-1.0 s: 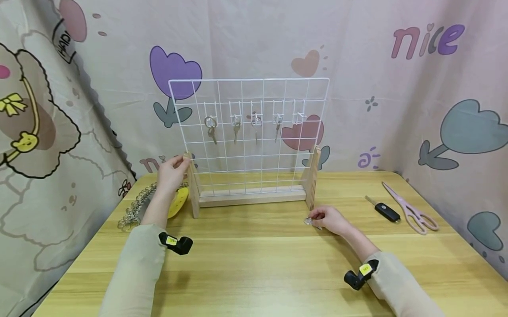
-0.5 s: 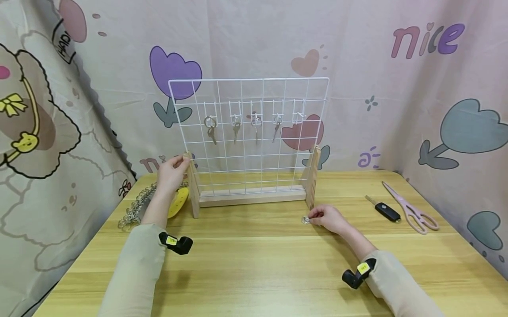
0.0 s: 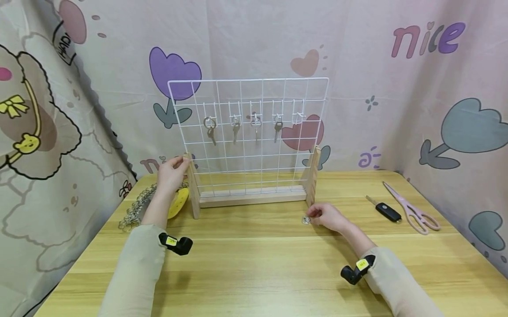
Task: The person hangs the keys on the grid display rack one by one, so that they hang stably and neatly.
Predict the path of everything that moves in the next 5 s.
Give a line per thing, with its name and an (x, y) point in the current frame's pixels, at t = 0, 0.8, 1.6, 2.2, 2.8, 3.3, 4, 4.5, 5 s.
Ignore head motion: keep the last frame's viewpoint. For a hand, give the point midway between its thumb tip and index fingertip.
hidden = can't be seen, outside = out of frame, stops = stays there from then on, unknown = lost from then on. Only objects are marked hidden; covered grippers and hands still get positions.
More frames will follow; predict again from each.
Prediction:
silver key with key ring: (308, 221) (306, 222) (302, 223) (303, 222) (305, 222) (308, 220) (313, 178) (317, 148) (310, 126)
right hand: (305, 220) (303, 223) (298, 223) (297, 223) (299, 224) (300, 219) (311, 175) (315, 138) (310, 116)

